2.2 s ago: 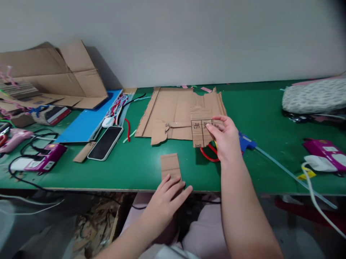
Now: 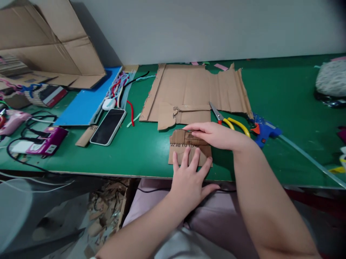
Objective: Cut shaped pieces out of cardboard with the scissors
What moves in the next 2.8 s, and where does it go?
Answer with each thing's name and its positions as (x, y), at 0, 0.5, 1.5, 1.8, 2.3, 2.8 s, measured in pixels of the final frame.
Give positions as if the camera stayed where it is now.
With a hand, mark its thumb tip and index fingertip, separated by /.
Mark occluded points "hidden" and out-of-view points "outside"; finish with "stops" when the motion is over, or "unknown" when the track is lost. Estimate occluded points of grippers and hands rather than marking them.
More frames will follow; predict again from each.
rounded printed cardboard cutout: (188, 138) (188, 138) (188, 139) (188, 133) (193, 126) (193, 126)
rectangular printed cardboard piece: (190, 155) (190, 155) (190, 155) (190, 155) (190, 155) (194, 184)
red and yellow scissors: (225, 121) (225, 121) (225, 121) (225, 121) (225, 126) (240, 165)
left hand: (220, 185)/(212, 159) (218, 183)/(212, 159) (218, 183)/(212, 158) (215, 182)/(208, 157) (195, 189)/(203, 175) (187, 188)/(201, 180)
right hand: (193, 132)/(182, 130) (195, 134)/(184, 132) (195, 135)/(184, 134) (195, 127)/(184, 123) (226, 134)/(229, 120) (228, 171)/(237, 151)

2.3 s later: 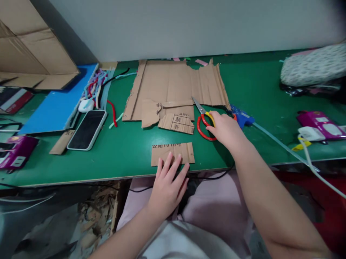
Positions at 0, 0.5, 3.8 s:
rectangular printed cardboard piece: (172, 154) (178, 176) (138, 140)
red and yellow scissors: (205, 119) (218, 153) (198, 184)
left hand: (183, 181)/(189, 168) (173, 182)/(186, 172) (175, 133)/(174, 141)
right hand: (208, 127)/(210, 114) (209, 161)/(217, 141) (183, 190)/(183, 164)

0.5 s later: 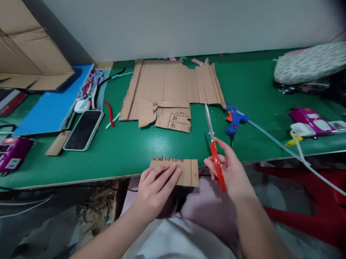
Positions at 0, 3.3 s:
rectangular printed cardboard piece: (175, 173) (134, 137)
red and yellow scissors: (214, 150) (194, 180)
left hand: (171, 179)/(183, 169) (171, 130)/(170, 138)
right hand: (205, 157)/(214, 139) (180, 186)/(180, 161)

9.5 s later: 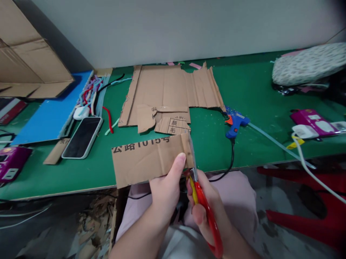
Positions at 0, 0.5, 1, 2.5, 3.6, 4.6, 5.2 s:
rectangular printed cardboard piece: (152, 159) (154, 159) (155, 158) (156, 133) (153, 152) (157, 151) (157, 151)
red and yellow scissors: hidden (200, 190) (217, 180) (209, 180) (232, 137) (236, 98) (227, 112)
left hand: (180, 154)/(170, 144) (181, 154)/(173, 146) (183, 154)/(179, 155) (173, 154)/(164, 147) (168, 169)/(166, 160) (228, 161)/(216, 135) (212, 178)/(212, 158)

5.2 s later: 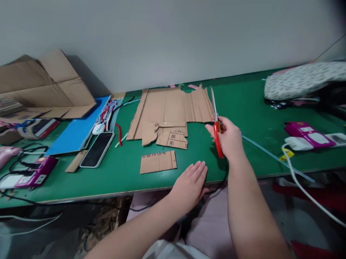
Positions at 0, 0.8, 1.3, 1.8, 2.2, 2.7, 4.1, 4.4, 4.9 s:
rounded printed cardboard cutout: (172, 139) (172, 139) (172, 139) (172, 139) (172, 139) (172, 139) (186, 155) stops
red and yellow scissors: (217, 127) (213, 130) (196, 133) (197, 132) (197, 131) (196, 132) (199, 153) (199, 149) (206, 136)
small irregular cardboard scrap: (149, 133) (149, 133) (144, 137) (140, 141) (135, 135) (135, 135) (119, 124) (117, 123) (115, 126)
thin cardboard strip: (171, 124) (171, 124) (171, 124) (171, 124) (171, 123) (122, 114) hidden hidden hidden
left hand: (209, 189)/(208, 169) (200, 214)/(206, 206) (166, 141)/(160, 122) (152, 125)/(154, 124) (165, 127)/(165, 127) (121, 123)/(121, 128) (139, 128)/(137, 125) (137, 127)/(135, 123) (136, 126)/(130, 117)
right hand: (207, 125)/(211, 117) (204, 126)/(207, 121) (189, 133)/(192, 128) (191, 132)/(193, 126) (191, 131)/(193, 126) (191, 130)/(194, 126) (197, 154)/(193, 150) (194, 149)/(196, 147) (198, 131)/(200, 128)

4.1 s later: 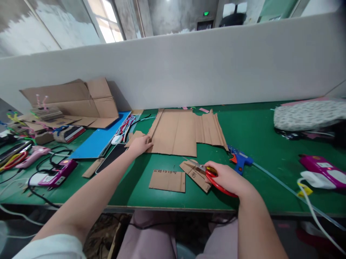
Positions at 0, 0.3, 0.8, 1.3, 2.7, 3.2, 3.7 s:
red and yellow scissors: (209, 175) (209, 171) (217, 159) (246, 142) hidden (255, 249) (303, 255)
large torn cardboard sheet: (183, 132) (183, 132) (184, 132) (183, 131) (173, 194) (190, 169) (208, 159)
left hand: (152, 143)/(150, 139) (150, 141)/(149, 137) (150, 141)/(146, 131) (151, 135)/(149, 134) (141, 136)/(144, 134) (155, 127)/(155, 123) (150, 102)/(150, 94)
right hand: (207, 176)/(203, 171) (204, 171)/(206, 168) (209, 152)/(210, 150) (240, 141)/(241, 141) unknown

